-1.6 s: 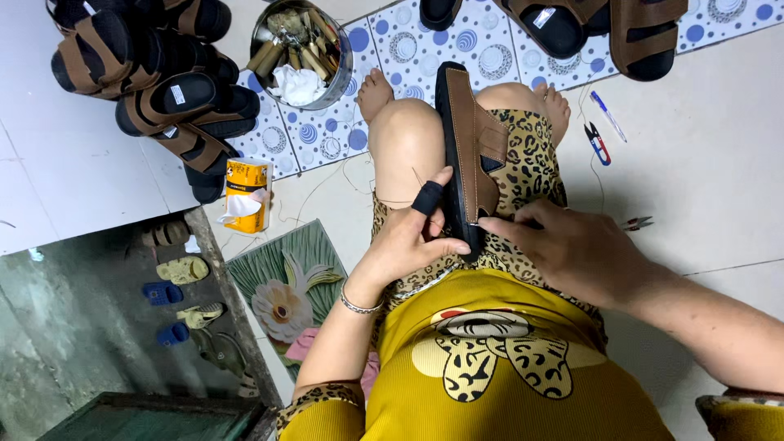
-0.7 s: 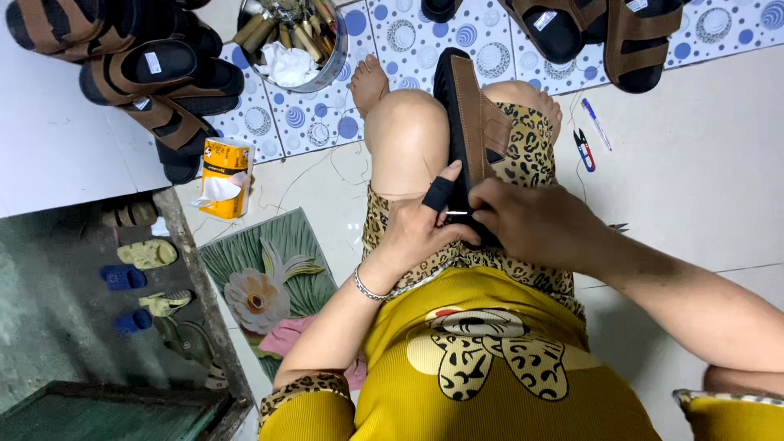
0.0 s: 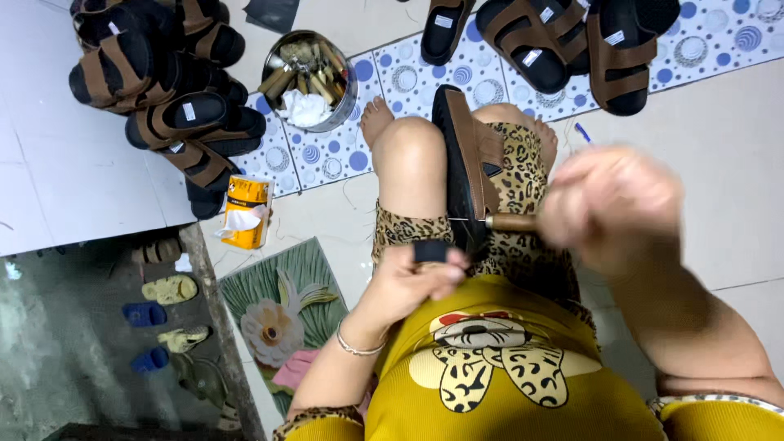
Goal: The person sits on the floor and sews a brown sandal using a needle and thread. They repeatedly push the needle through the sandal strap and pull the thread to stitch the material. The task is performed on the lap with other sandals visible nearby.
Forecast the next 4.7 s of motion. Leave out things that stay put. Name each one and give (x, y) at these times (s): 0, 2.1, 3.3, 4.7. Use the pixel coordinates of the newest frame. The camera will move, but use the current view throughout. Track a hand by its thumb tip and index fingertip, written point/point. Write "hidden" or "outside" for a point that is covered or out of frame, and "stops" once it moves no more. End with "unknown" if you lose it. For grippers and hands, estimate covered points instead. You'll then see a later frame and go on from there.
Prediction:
thin brown sewing thread: (443, 225) (407, 221) (455, 224) (456, 222)
left hand: (458, 280)/(466, 273) (239, 219)/(229, 208) (475, 248)/(457, 178) (439, 225)/(436, 211)

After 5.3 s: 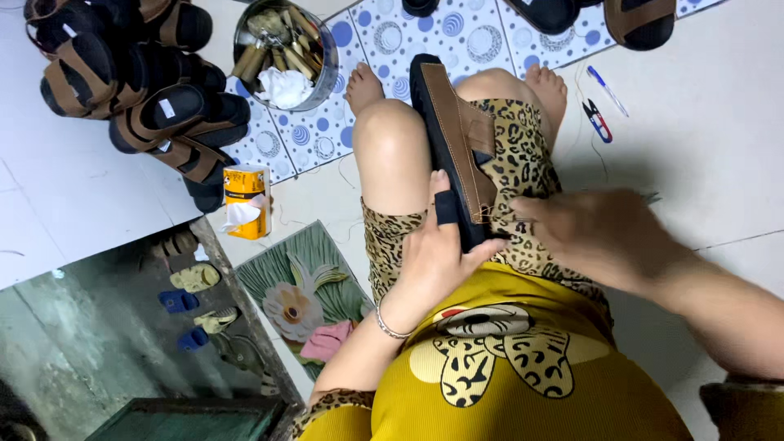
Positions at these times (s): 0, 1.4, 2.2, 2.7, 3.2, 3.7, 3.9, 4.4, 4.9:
wooden-handled stitching awl: (519, 218) hidden (512, 216) (492, 218) (471, 221) (480, 219) (508, 226) (529, 222) (533, 229)
thin brown sewing thread: (483, 213) (378, 186) (395, 178) (394, 179) (398, 221) (452, 231) (480, 227) (464, 218) (453, 216)
left hand: (503, 253)/(437, 178) (297, 153)/(312, 150) (463, 254)/(442, 181) (467, 246)/(441, 180) (349, 221)/(330, 223) (446, 233)/(442, 218) (453, 235)/(448, 216) (488, 261)/(486, 272) (430, 222)/(432, 220)
right hand: (541, 237)/(514, 218) (494, 223)/(489, 245) (518, 244)/(484, 223) (497, 235)/(484, 219) (487, 236)/(475, 209) (492, 232)/(476, 197) (549, 233)/(509, 207) (506, 227)/(500, 240) (527, 197)/(519, 194)

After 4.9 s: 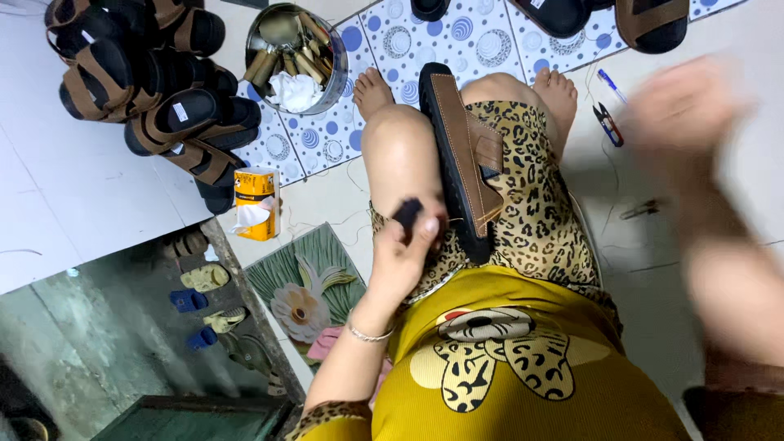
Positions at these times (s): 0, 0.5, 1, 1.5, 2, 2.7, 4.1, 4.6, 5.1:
wooden-handled stitching awl: (536, 234) (540, 239) (525, 227) (508, 213) (515, 213) (482, 218) hidden (543, 239) (558, 223)
thin brown sewing thread: (456, 220) (432, 202) (406, 213) (446, 225) (402, 224) (460, 228) (465, 227) (425, 190) (406, 199)
left hand: (433, 227)/(434, 225) (367, 167)/(383, 149) (318, 158)/(331, 166) (446, 233)/(426, 182) (476, 247)/(449, 186) (452, 236)/(449, 219) (444, 250)/(448, 265) (355, 136)/(370, 121) (323, 163)/(323, 172)
right hand: (530, 201)/(522, 198) (518, 246)/(508, 238) (510, 192)/(508, 210) (523, 235)/(488, 214) (517, 238)/(489, 219) (501, 230)/(481, 203) (688, 101)/(691, 103) (507, 244)/(505, 250) (549, 156)/(532, 163)

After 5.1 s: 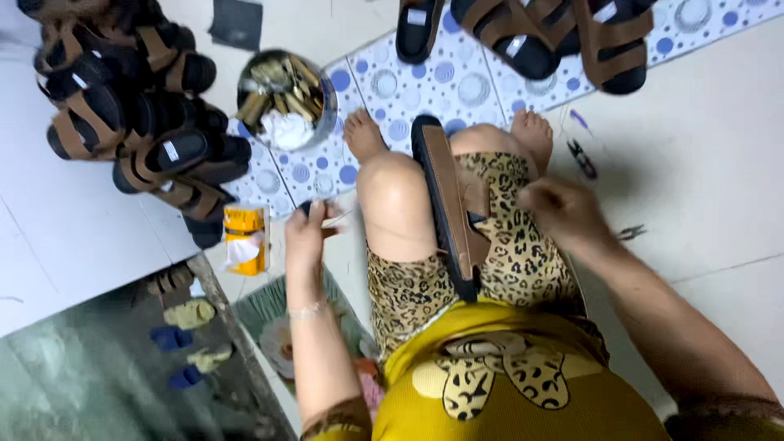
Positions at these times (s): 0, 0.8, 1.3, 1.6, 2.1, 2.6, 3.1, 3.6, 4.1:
brown sandal with black sole: (451, 206) (464, 233) (464, 233) (464, 233) (464, 233) (464, 233) (461, 238) (459, 233) (455, 226)
wooden-handled stitching awl: (544, 265) (565, 240) (557, 258) (555, 243) (551, 248) (549, 248) (514, 275) (508, 282) (470, 286)
thin brown sewing thread: (398, 236) (464, 274) (464, 274) (464, 274) (464, 274) (464, 274) (441, 294) stops
left hand: (319, 205)/(319, 214) (479, 309)/(447, 320) outside outside (545, 424)/(527, 418) (589, 420)/(565, 427) (454, 324)/(427, 250) (465, 323)/(440, 245) (465, 315)/(440, 251)
right hand: (532, 201)/(517, 207) (546, 256)/(531, 255) (535, 268)/(526, 263) (535, 253)/(528, 250) (532, 256)/(524, 251) (528, 259)/(521, 251) (524, 301)/(494, 280) (516, 307)/(484, 288) (488, 307)/(478, 288)

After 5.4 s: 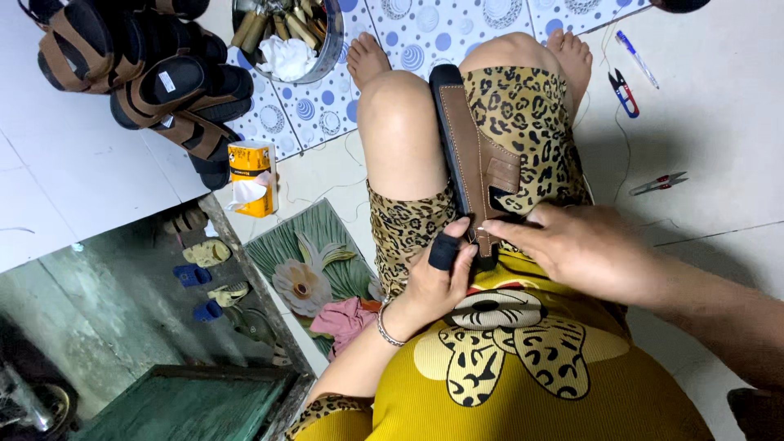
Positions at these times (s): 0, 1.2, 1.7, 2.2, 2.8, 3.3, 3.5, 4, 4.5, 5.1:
wooden-handled stitching awl: (519, 223) (549, 206) (553, 205) (556, 205) (659, 162) (768, 116) hidden hidden hidden hidden
thin brown sewing thread: (478, 236) hidden hidden (475, 224) (465, 226) (432, 214) (412, 203) (420, 209) (420, 192) (397, 200)
left hand: (474, 254)/(465, 230) (499, 258)/(456, 202) (504, 264)/(468, 258) (432, 247)/(410, 262) (445, 252)/(438, 237) (347, 195)/(363, 193) (364, 186)/(379, 188) (350, 206)/(357, 224) (320, 154)/(350, 150) (293, 157)/(305, 173)
right hand: (525, 250)/(492, 231) (531, 220)/(518, 224) (516, 230)/(514, 231) (542, 213)/(537, 200) (524, 277)/(509, 272) (738, 100)/(734, 101) (579, 198)/(575, 193) (622, 279)/(619, 288) (537, 253)/(517, 213) (537, 183)/(525, 201)

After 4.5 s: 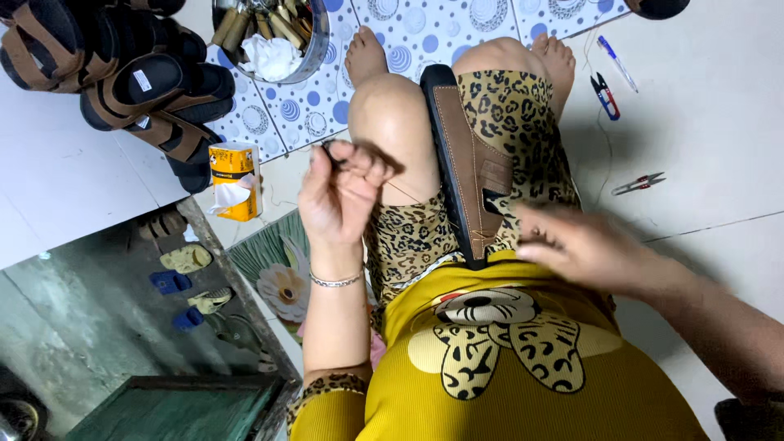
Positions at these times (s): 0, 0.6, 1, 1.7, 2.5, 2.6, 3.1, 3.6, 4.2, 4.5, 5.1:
wooden-handled stitching awl: hidden hidden (521, 211) (510, 217) (504, 220) (559, 218) (535, 254) hidden hidden hidden (519, 207)
thin brown sewing thread: (414, 196) (389, 204) (448, 227) (460, 227) (473, 227) (493, 227) (435, 217) (454, 226) (404, 187) (401, 194) (451, 223)
left hand: (312, 159)/(344, 155) (280, 160)/(293, 177) (456, 256)/(437, 196) (475, 256)/(448, 192) (464, 250)/(454, 242) (443, 237)/(434, 231) (406, 233)/(387, 208) (466, 264)/(433, 269) (330, 150)/(329, 125) (293, 135)/(309, 137) (467, 255)/(440, 177)
right hand: (531, 255)/(511, 217) (530, 187)/(518, 204) (523, 240)/(488, 217) (534, 252)/(486, 226) (521, 239)/(494, 207) (573, 229)/(538, 198) (519, 264)/(524, 268) (740, 88)/(741, 111) (525, 268)/(521, 274) (538, 162)/(529, 193) (523, 232)/(489, 215)

